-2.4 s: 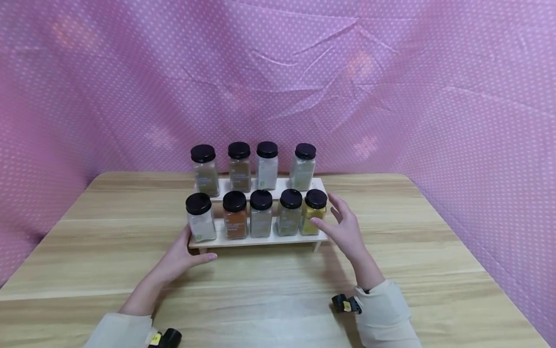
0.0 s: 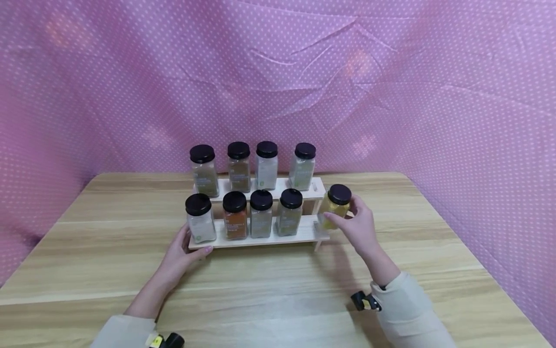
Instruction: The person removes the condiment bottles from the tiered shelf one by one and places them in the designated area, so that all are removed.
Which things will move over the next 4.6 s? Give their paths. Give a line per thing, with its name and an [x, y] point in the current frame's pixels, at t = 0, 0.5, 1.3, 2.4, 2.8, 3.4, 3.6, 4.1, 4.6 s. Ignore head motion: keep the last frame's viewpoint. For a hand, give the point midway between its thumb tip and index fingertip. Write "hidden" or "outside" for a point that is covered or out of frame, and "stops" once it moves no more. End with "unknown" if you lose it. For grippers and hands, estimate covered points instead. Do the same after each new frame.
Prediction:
yellow spice jar with black lid: [335, 207] [354, 202] [344, 195] [333, 191] stops
right hand: [328, 205] [346, 200] [337, 193] [328, 189] [327, 188] [327, 188] [328, 187] [331, 188] [337, 190]

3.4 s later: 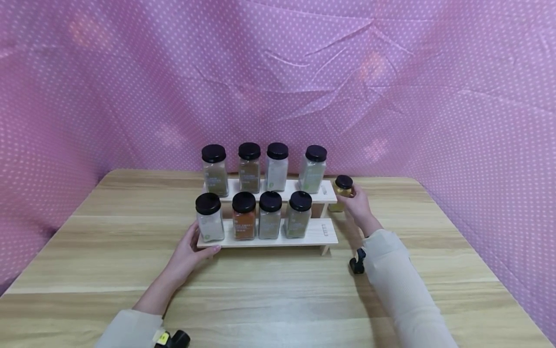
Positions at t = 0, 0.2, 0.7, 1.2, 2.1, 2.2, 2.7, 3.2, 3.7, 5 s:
olive-green spice jar with black lid: [298, 215] [298, 215] [298, 215] [298, 215] [298, 215] [298, 215] [298, 215] [298, 215] [298, 214] [316, 218]
right hand: [337, 191] [338, 190] [341, 191] [347, 194] [339, 205] [335, 205] [318, 206] [297, 208] [293, 208] [310, 213]

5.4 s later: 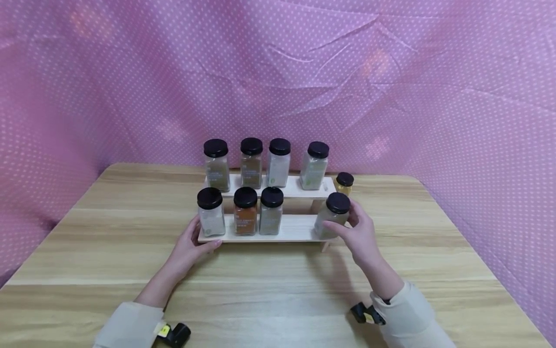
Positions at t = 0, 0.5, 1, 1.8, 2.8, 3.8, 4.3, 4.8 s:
olive-green spice jar with black lid: [332, 217] [360, 215] [372, 213] [369, 201] [366, 194] stops
right hand: [328, 210] [354, 211] [366, 207] [364, 194] [362, 188] [364, 183] [374, 186] [372, 194]

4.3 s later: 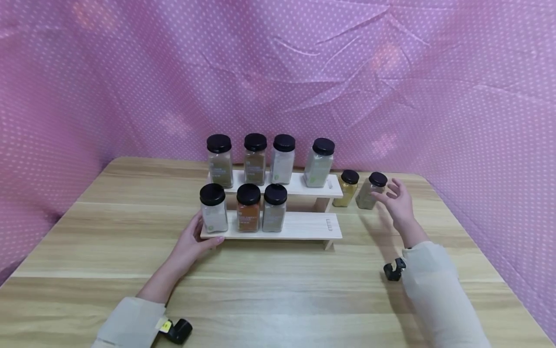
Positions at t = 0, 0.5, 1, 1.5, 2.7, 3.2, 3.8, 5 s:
right hand: [380, 185] [378, 192] [367, 201] [352, 206] [320, 212] [298, 213] [277, 209] [267, 208]

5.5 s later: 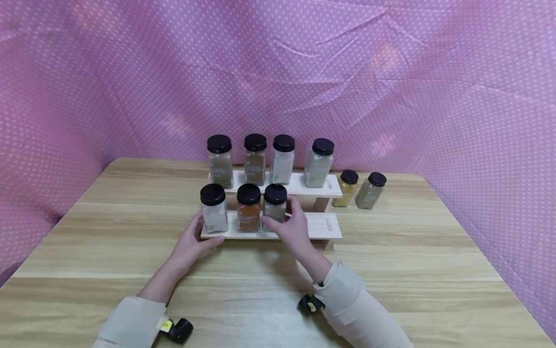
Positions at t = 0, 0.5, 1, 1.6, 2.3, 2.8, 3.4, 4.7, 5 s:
light gray spice jar with black lid: [275, 208] [276, 210] [282, 214] [304, 216] [336, 220] [368, 218] [390, 214] [401, 200] [400, 197]
right hand: [266, 207] [267, 210] [274, 212] [297, 215] [329, 218] [360, 217] [383, 213] [396, 195] [396, 193]

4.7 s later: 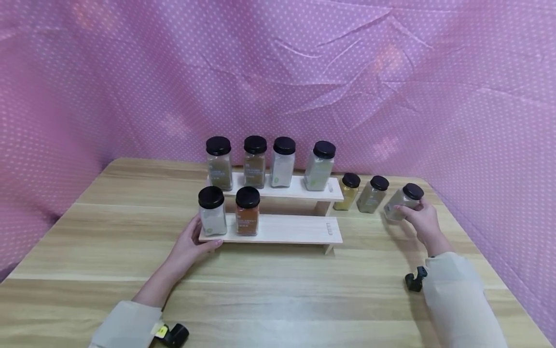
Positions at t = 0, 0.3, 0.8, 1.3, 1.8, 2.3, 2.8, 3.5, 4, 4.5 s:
right hand: [398, 199] [398, 197] [396, 195] [396, 196] [395, 193] [405, 192] [410, 195] [406, 199] [384, 203] [348, 209]

